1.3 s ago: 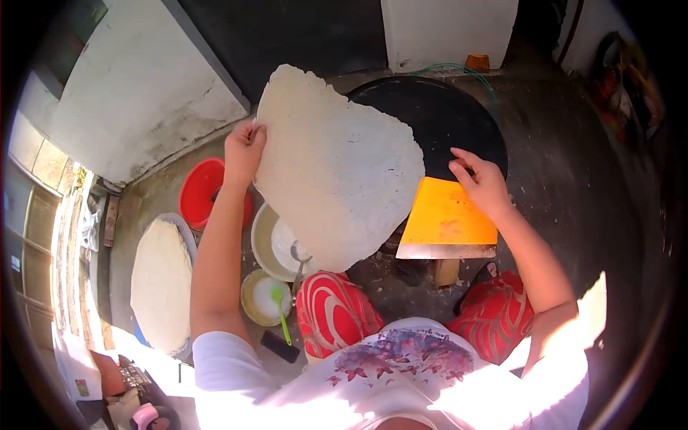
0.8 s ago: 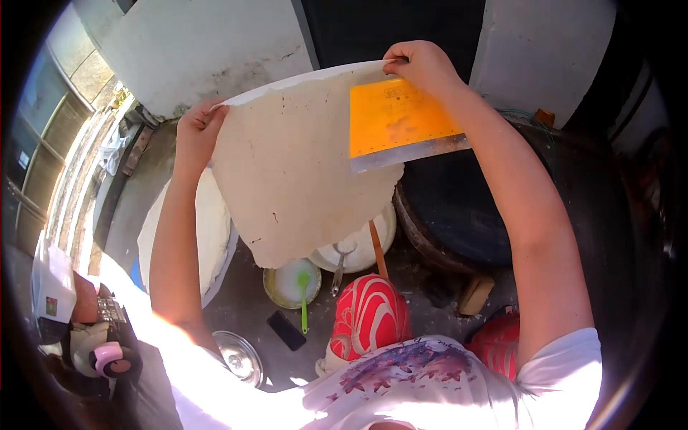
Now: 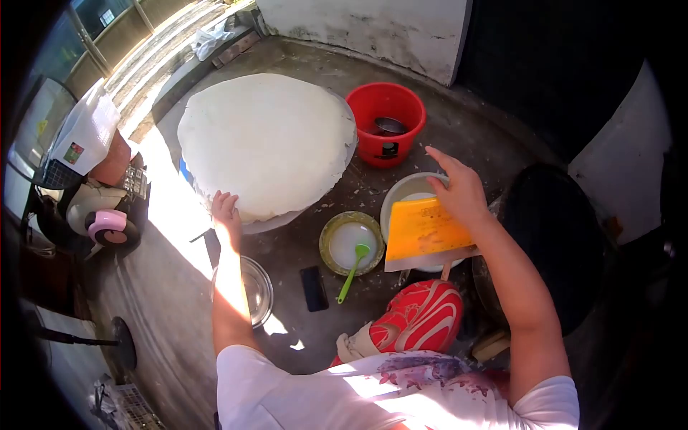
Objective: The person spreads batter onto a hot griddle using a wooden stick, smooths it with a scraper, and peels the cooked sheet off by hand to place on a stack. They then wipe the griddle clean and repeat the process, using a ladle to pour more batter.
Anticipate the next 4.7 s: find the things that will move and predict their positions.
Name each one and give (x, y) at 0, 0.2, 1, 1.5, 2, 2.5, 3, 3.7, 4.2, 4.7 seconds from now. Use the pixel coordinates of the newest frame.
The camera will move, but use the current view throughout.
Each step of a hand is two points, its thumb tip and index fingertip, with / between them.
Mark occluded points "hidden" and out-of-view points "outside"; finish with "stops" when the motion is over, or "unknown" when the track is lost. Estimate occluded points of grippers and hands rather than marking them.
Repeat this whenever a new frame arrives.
orange scraper with metal edge: (428, 232) (482, 242) (389, 169) (303, 161) stops
long wooden spreading stick: (447, 266) (447, 266) (447, 266) (454, 234) (541, 216) (509, 239) (499, 267) (511, 268) (505, 243) (508, 229)
gray scouring pad: (473, 324) (473, 324) (473, 324) (473, 324) (473, 324) (473, 324) (473, 324) (552, 324) (553, 276) (570, 236)
left hand: (230, 210)/(235, 198) (221, 204)/(226, 195) (367, 202)/(369, 201) (285, 179)/(291, 178) (343, 245)/(342, 236) (500, 272)/(490, 252) (502, 269)/(505, 272) (514, 272)/(516, 276) (509, 247)/(513, 249) (518, 236)/(515, 240)
right hand: (435, 179)/(432, 149) (495, 198)/(499, 173) (418, 195)/(414, 187) (437, 277)/(456, 278) (538, 259)/(544, 237) (504, 295)/(494, 292) (454, 335)/(455, 331) (546, 333)/(553, 321) (551, 284)/(547, 275) (569, 241)/(568, 232)

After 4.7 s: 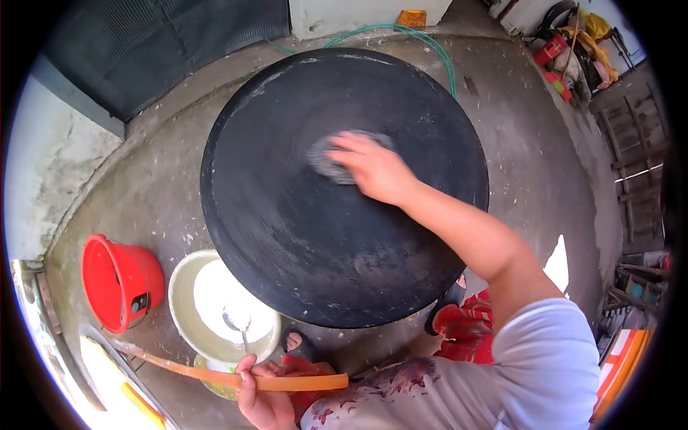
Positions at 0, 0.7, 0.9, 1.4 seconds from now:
long wooden spreading stick: (228, 378) (200, 364) (191, 371) (211, 420)
gray scouring pad: (346, 157) (278, 75) (457, 94) (216, 161)
left hand: (244, 372)/(253, 357) (224, 360)/(232, 342) (216, 366)/(224, 348) (231, 413)/(236, 395)
right hand: (354, 165)/(337, 156) (284, 77)/(275, 70) (455, 93)/(454, 89) (211, 181)/(196, 182)

